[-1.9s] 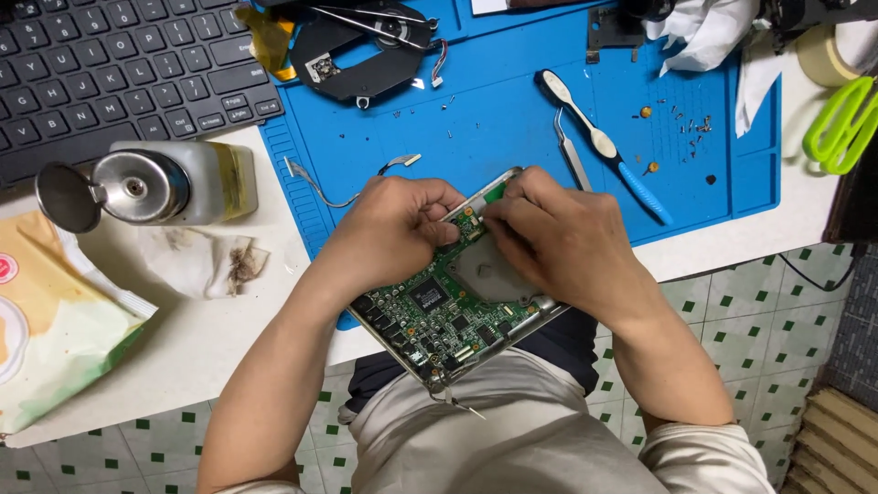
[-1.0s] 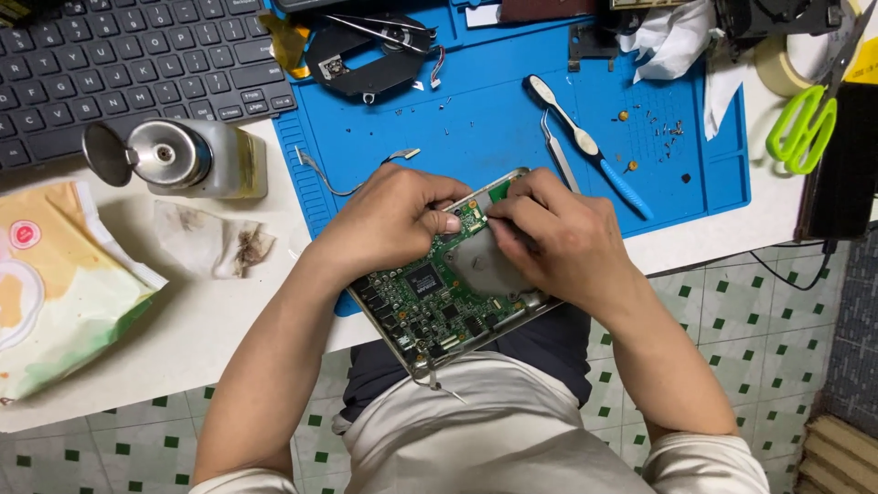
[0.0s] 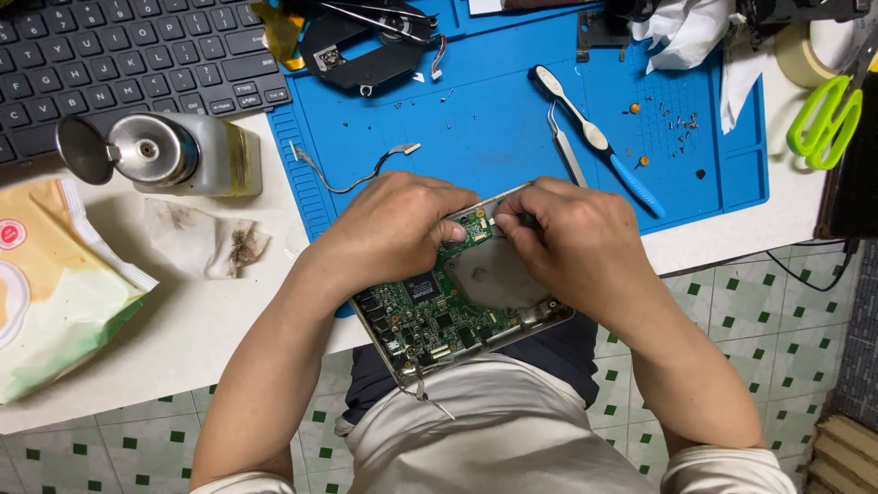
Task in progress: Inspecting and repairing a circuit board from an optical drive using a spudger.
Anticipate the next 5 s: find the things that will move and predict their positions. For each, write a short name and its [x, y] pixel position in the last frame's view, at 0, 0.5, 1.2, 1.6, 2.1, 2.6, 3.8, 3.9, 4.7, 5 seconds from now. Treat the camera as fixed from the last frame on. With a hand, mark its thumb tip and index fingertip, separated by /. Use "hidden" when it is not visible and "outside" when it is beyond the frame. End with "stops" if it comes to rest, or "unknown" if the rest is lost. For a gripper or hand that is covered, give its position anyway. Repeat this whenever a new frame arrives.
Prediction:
left hand: [464, 240]/[480, 213] [471, 244]/[475, 227] [467, 245]/[477, 220] [461, 240]/[473, 216] [466, 240]/[474, 220] [462, 235]/[475, 210] [459, 230]/[478, 219] [459, 226]/[480, 224] [455, 216]/[482, 219] [452, 222]/[472, 205]
right hand: [504, 220]/[510, 220] [502, 222]/[503, 224] [498, 225]/[504, 234] [486, 224]/[489, 228] [490, 226]/[492, 223] [490, 226]/[490, 220] [542, 236]/[545, 224] [503, 265]/[503, 254] [532, 161]/[527, 137] [556, 143]/[546, 132]

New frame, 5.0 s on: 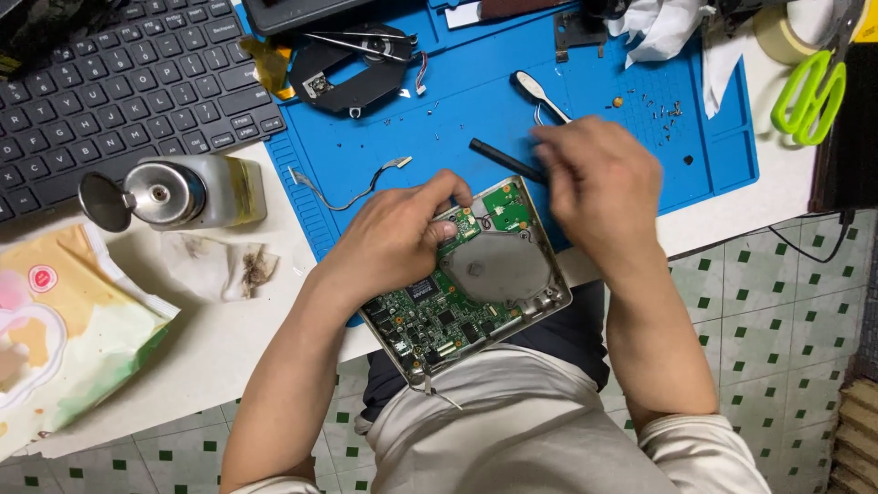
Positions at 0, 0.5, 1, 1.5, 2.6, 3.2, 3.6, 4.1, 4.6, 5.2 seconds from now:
green circuit board in metal drive casing: [462, 280] [463, 279] [459, 276] [471, 264] [470, 262] [470, 261] [472, 259] [472, 260] [474, 263] [476, 280]
curved metal tweezers: [539, 118] [531, 180] [523, 235] [501, 248] [488, 232] [482, 228] [482, 227] [482, 228] [518, 200] [562, 166]
blue, white and black toothbrush: [560, 118] [569, 131] [578, 145] stops
left hand: [448, 231]/[465, 213] [449, 236]/[458, 217] [449, 233]/[461, 211] [455, 225]/[461, 206] [453, 228]/[458, 211] [450, 227]/[456, 205] [451, 227]/[451, 199] [450, 228]/[450, 198] [449, 228]/[448, 193] [454, 214]/[458, 213]
right hand: [542, 147]/[532, 137] [570, 155]/[577, 158] [536, 258]/[529, 234] [494, 264]/[494, 232] [491, 244]/[502, 244] [493, 239]/[497, 239] [491, 234]/[497, 237] [493, 236]/[498, 237] [494, 236]/[502, 240] [563, 182]/[565, 174]

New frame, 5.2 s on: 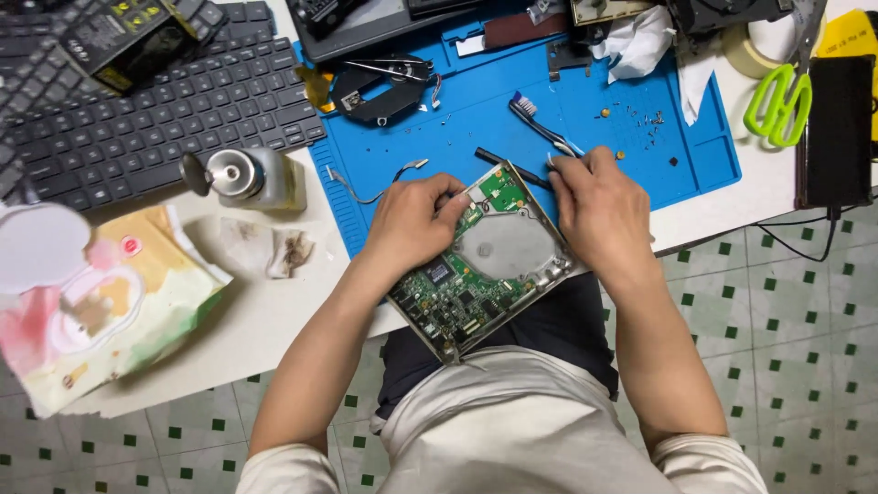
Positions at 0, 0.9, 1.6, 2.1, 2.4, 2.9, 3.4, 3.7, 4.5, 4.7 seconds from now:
green circuit board in metal drive casing: [480, 261] [464, 256] [469, 239] [475, 236] [468, 235] [472, 241] [499, 240] [503, 231] [513, 248] [492, 260]
black pen-shaped spudger tool: [521, 172] [519, 148] [580, 209] [551, 221] [545, 230] [544, 224] [566, 238] [579, 234] [568, 258] [547, 250]
curved metal tweezers: [554, 163] [594, 194] stops
left hand: [460, 202]/[464, 203] [406, 217]/[420, 220] [397, 222]/[411, 219] [456, 290]/[404, 229] [444, 284]/[404, 231] [443, 287]/[405, 234] [471, 276]/[436, 229] [464, 286]/[418, 247] [498, 295]/[463, 249] [492, 317]/[444, 271]
right hand: [554, 174]/[557, 168] [529, 164]/[553, 163] [565, 243]/[569, 214] [535, 235]/[536, 248] [527, 247]/[531, 251] [527, 250]/[541, 261] [558, 246]/[567, 260] [566, 238]/[566, 259] [567, 257]/[589, 279] [558, 253]/[574, 268]

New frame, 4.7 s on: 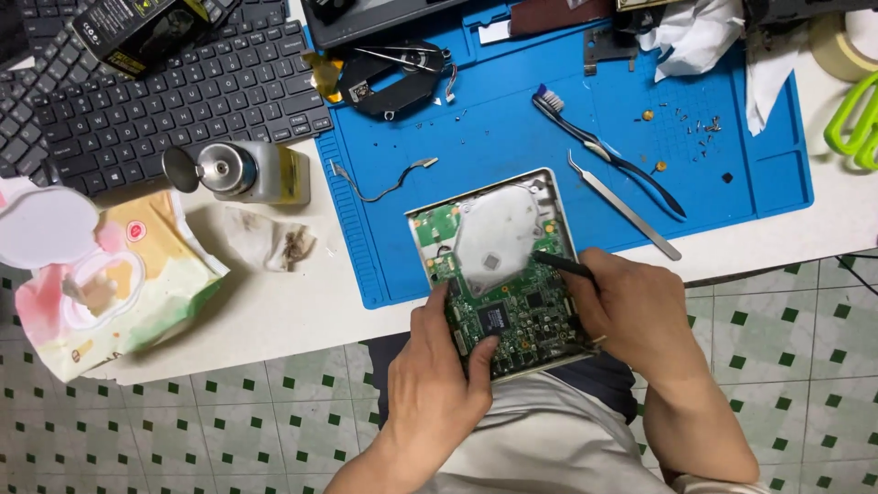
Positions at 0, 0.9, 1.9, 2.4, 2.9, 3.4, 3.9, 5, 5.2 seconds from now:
green circuit board in metal drive casing: [499, 274] [486, 243] [489, 249] [489, 252] [494, 254] [505, 252] [535, 267] [502, 240] [497, 238]
black pen-shaped spudger tool: [568, 265] [635, 226] [650, 273] [666, 290] [618, 308] [638, 313] [661, 337] [618, 306] [612, 310]
left hand: [489, 340]/[442, 285] [412, 307]/[404, 290] [457, 334]/[431, 301] [462, 336]/[423, 295] [464, 337]/[450, 308] [464, 335]/[449, 315] [472, 343]/[465, 323] [438, 309]/[437, 290] [434, 306]/[436, 293]
right hand: [575, 274]/[592, 292] [605, 221]/[587, 226] [626, 260]/[597, 249] [642, 277]/[625, 257] [611, 307]/[600, 285] [600, 307]/[597, 290] [633, 356]/[616, 330] [585, 308]/[569, 286] [579, 310]/[561, 284]

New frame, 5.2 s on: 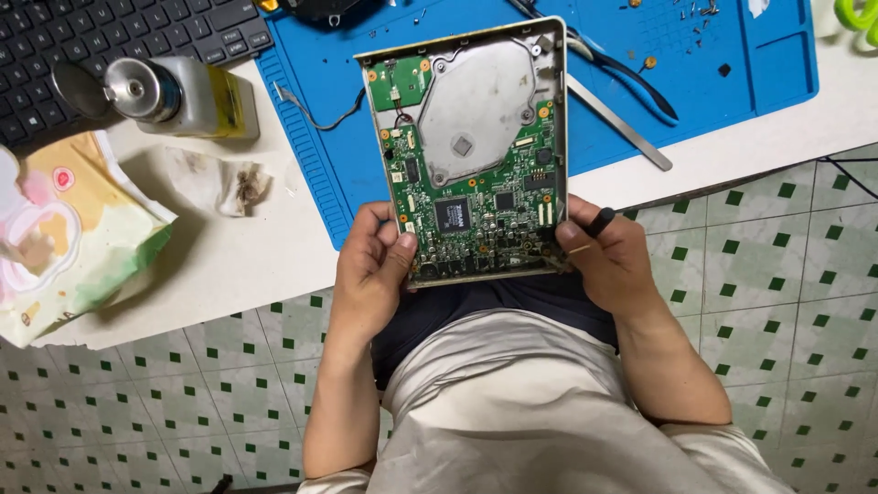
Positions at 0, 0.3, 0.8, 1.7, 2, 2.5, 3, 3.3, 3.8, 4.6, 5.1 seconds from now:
green circuit board in metal drive casing: [469, 156] [461, 166] [464, 189] [463, 197] [466, 203] [463, 236] [454, 194] [447, 171] stops
black pen-shaped spudger tool: [597, 225] [592, 231] [595, 237] [591, 245] [624, 228] [631, 217] [608, 209] [614, 181] [658, 124] outside outside
left hand: [407, 237]/[408, 223] [398, 229]/[406, 223] [406, 242]/[412, 248] [412, 255]/[416, 259] [434, 271]/[433, 273] [505, 302]/[477, 315] [534, 263]/[541, 237] [539, 277]/[550, 245] [369, 88]/[360, 62] [364, 42]/[356, 15] [355, 29]/[348, 12]
right hand: [561, 228]/[542, 203] [559, 232]/[540, 211] [566, 245]/[549, 214] [571, 246]/[554, 217] [589, 229]/[568, 205] [596, 213]/[581, 171] [582, 206]/[566, 169] [587, 184]/[570, 156] [616, 132]/[588, 114] outside outside

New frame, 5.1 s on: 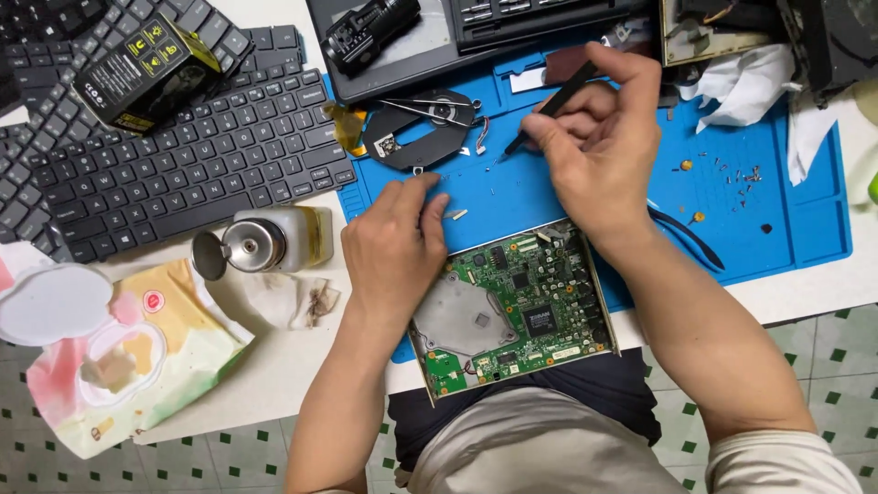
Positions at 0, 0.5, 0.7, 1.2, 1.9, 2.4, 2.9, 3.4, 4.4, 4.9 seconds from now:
black pen-shaped spudger tool: [549, 110] [548, 109] [547, 108] [548, 108] [549, 105] [535, 137] [573, 208] [611, 280] [572, 284] [570, 285]
left hand: [440, 194]/[434, 179] [434, 185]/[433, 178] [418, 182]/[420, 175] [411, 191]/[416, 181] [414, 191]/[419, 181] [415, 191]/[422, 185] [520, 406]/[516, 385] [543, 394]/[546, 361] [556, 422]/[537, 370] [557, 425]/[538, 370]
right hand: [531, 117]/[591, 58] [533, 111]/[590, 56] [533, 111]/[590, 56] [534, 113]/[593, 56] [530, 114]/[588, 58] [545, 105]/[584, 106] unknown

